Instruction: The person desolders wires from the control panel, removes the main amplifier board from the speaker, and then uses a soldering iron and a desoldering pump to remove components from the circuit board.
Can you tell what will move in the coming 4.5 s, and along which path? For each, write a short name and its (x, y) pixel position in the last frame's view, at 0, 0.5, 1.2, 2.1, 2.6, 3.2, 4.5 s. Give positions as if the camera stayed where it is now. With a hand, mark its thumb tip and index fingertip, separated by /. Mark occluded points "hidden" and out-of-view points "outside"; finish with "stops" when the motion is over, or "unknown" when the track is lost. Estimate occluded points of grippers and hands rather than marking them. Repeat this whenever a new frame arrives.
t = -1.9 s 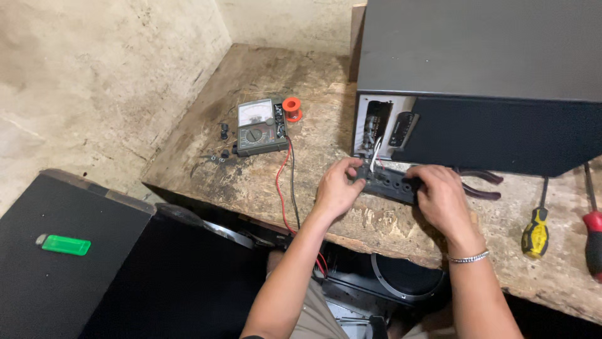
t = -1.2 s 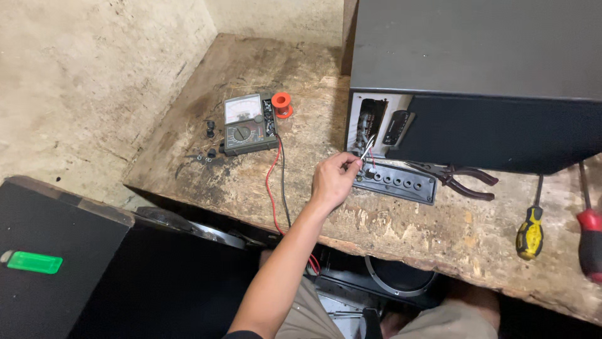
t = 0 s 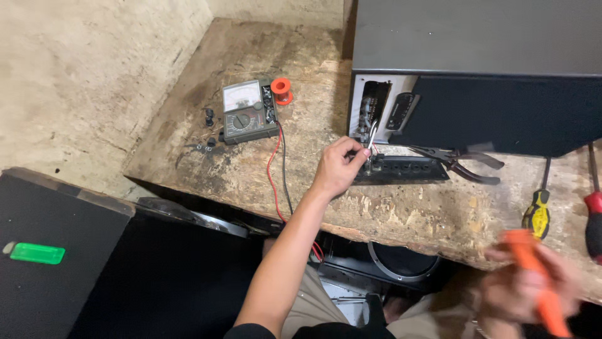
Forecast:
orange soldering iron: (531, 268) (422, 234) (395, 231) (395, 230) (398, 229) (404, 231) (426, 200)
right hand: (532, 275)/(540, 252) (422, 238)/(424, 220) (389, 240)/(395, 225) (389, 240)/(395, 225) (394, 238)/(400, 223) (401, 242)/(409, 225) (425, 195)/(421, 186)

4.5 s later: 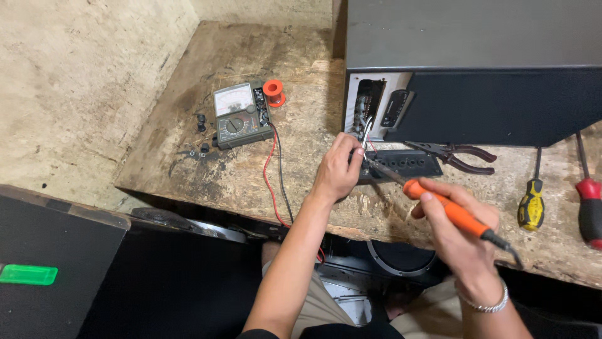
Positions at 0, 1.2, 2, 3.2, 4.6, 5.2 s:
orange soldering iron: (428, 197) (441, 182) (430, 205) (426, 207) (442, 188) (438, 189)
right hand: (426, 192)/(422, 183) (440, 183)/(434, 170) (430, 207)/(429, 192) (428, 212)/(428, 197) (447, 195)/(442, 179) (445, 196)/(441, 181)

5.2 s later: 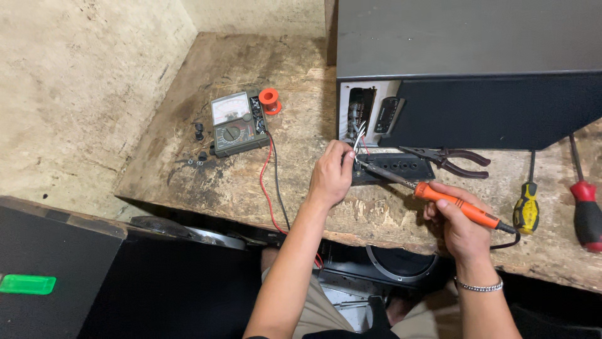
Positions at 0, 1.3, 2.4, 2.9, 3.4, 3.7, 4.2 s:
orange soldering iron: (431, 194) (429, 195) (427, 195) (427, 196) (421, 204) stops
right hand: (438, 201)/(434, 185) (433, 204)/(434, 186) (439, 206)/(433, 187) (435, 206)/(431, 187) (423, 214)/(423, 198) stops

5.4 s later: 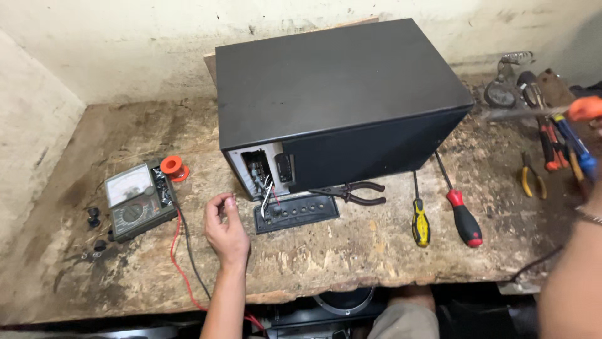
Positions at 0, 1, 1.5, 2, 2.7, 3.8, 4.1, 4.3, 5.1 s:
black plastic control panel: (296, 212) (296, 212) (296, 212) (296, 212) (301, 214) (306, 221) (306, 221) (300, 223) (354, 203)
white wires: (267, 195) (267, 195) (267, 195) (267, 195) (266, 196) (279, 204) stops
left hand: (227, 202)/(229, 198) (226, 200)/(234, 195) (221, 202)/(229, 199) (223, 203)/(229, 200) (250, 205)/(251, 211) (224, 87)/(209, 71) (221, 97)/(204, 86) (222, 98)/(199, 81) (221, 98)/(204, 82)

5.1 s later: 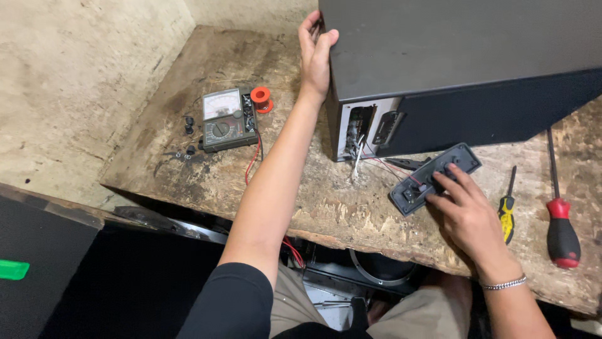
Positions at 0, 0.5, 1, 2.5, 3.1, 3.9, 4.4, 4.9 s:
black plastic control panel: (435, 178) outside stops
black speaker cabinet: (456, 66) (463, 67) (466, 53) (452, 108) (442, 91) (439, 83) (439, 83) (436, 71)
wooden speaker back panel: hidden hidden hidden (345, 129) (394, 152) (397, 157) (357, 208) (359, 204)
left hand: (332, 34)/(319, 14) (331, 10)/(301, 6) (330, 7)/outside (379, 213)/(381, 162) (551, 235)/(536, 162) (424, 165)/(396, 129) (342, 241)/(346, 223) (360, 261)/(358, 221)
right hand: (445, 204)/(430, 195) (501, 167)/(526, 148) (515, 103)/(531, 106) (513, 222)/(538, 206) (594, 124)/(560, 95) (471, 214)/(515, 201) (444, 251)/(445, 226) (498, 155)/(514, 143)

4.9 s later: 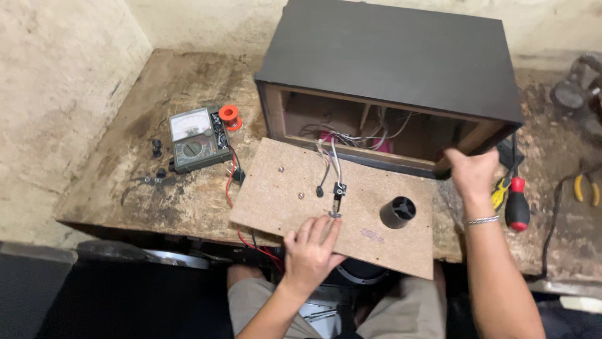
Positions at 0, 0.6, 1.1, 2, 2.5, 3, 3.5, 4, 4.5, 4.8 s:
black speaker cabinet: (388, 80) (400, 70) (400, 80) stops
wooden speaker back panel: (337, 205) (363, 201) (358, 199) (374, 198) (365, 210) (361, 211) stops
amplifier board with heatsink: hidden hidden hidden hidden hidden hidden (447, 119) (476, 163) (494, 181) (420, 180)
left hand: (345, 259)/(338, 220) (384, 256)/(381, 214) (262, 197)/(259, 177) outside/(381, 317) (365, 240)/(355, 210) (321, 289)/(316, 267) (269, 299)/(267, 284) (302, 297)/(303, 282) (371, 273)/(368, 243) (374, 254)/(365, 227)
right hand: (446, 147)/(457, 136) (461, 140)/(488, 127) (383, 251)/(373, 221) (404, 238)/(401, 219) (432, 178)/(436, 167) (424, 122)/(458, 102) (446, 123)/(464, 125) (488, 184)/(504, 177) (514, 195)/(553, 184) (414, 195)/(424, 188)

